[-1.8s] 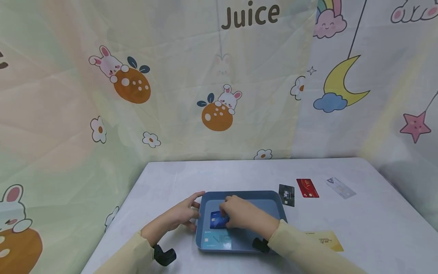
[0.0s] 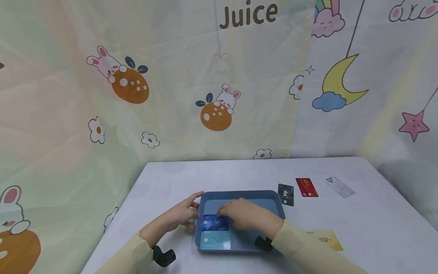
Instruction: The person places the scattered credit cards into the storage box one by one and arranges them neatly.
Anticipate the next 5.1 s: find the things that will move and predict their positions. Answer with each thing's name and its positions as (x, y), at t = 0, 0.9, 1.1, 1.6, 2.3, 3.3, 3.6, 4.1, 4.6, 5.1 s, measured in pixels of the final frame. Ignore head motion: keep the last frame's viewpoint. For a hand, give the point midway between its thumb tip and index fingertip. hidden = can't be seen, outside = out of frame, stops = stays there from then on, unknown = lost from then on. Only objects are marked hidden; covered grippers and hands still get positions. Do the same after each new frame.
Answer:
right hand: (225, 222) (240, 211) (245, 210) (260, 208) (276, 210) (309, 231) (321, 240) (337, 247) stops

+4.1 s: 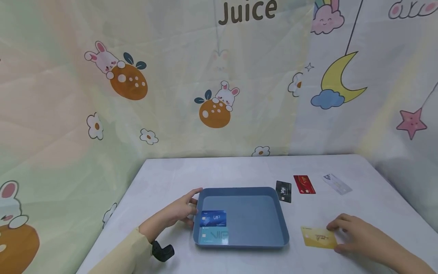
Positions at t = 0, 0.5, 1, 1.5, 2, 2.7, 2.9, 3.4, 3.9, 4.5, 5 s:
yellow VIP card: (320, 237) (319, 236) (317, 235) (313, 224) (308, 213) (290, 202) (285, 200) (276, 198) (265, 196) (258, 194) (253, 193)
right hand: (334, 244) (333, 242) (332, 241) (329, 230) (324, 218) (308, 207) (302, 205) (293, 201) (281, 197) (273, 195) (267, 195)

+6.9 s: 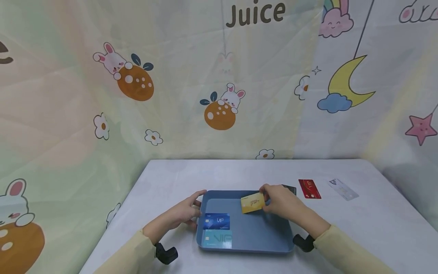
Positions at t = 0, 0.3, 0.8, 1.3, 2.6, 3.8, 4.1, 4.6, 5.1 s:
yellow VIP card: (253, 202) (251, 204) (248, 203) (243, 205) (229, 205) (220, 207) stops
right hand: (264, 202) (262, 202) (258, 209) (254, 211) (240, 210) (228, 209) (219, 218) (220, 217) (222, 212)

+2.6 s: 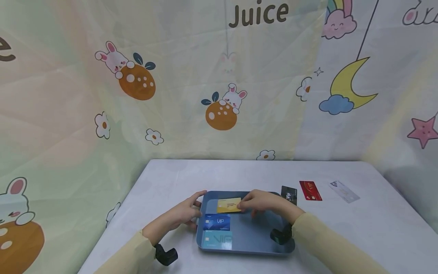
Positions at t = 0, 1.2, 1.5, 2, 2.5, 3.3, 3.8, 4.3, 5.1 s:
yellow VIP card: (229, 205) (220, 208) stops
right hand: (240, 211) (229, 210) (220, 219) (221, 217) (223, 213) (233, 200) (247, 194) (266, 190) (290, 195)

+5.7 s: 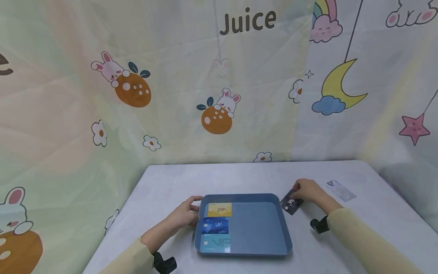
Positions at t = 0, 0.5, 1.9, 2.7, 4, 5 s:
black VIP card: (292, 202) (293, 194) (281, 187) (273, 198) (267, 204) (268, 212)
right hand: (296, 195) (302, 187) (293, 184) (285, 193) (279, 197) (279, 204)

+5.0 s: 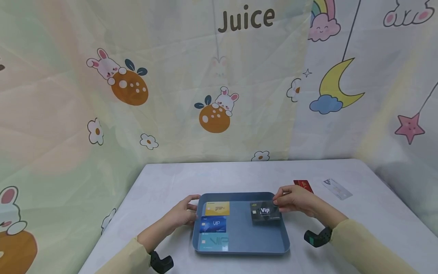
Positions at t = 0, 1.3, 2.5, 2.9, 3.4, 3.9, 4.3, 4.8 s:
black VIP card: (266, 211) (266, 226) (269, 240) stops
right hand: (276, 203) (275, 217) (276, 231) (277, 235) (276, 235) (274, 234) (273, 228) (269, 209)

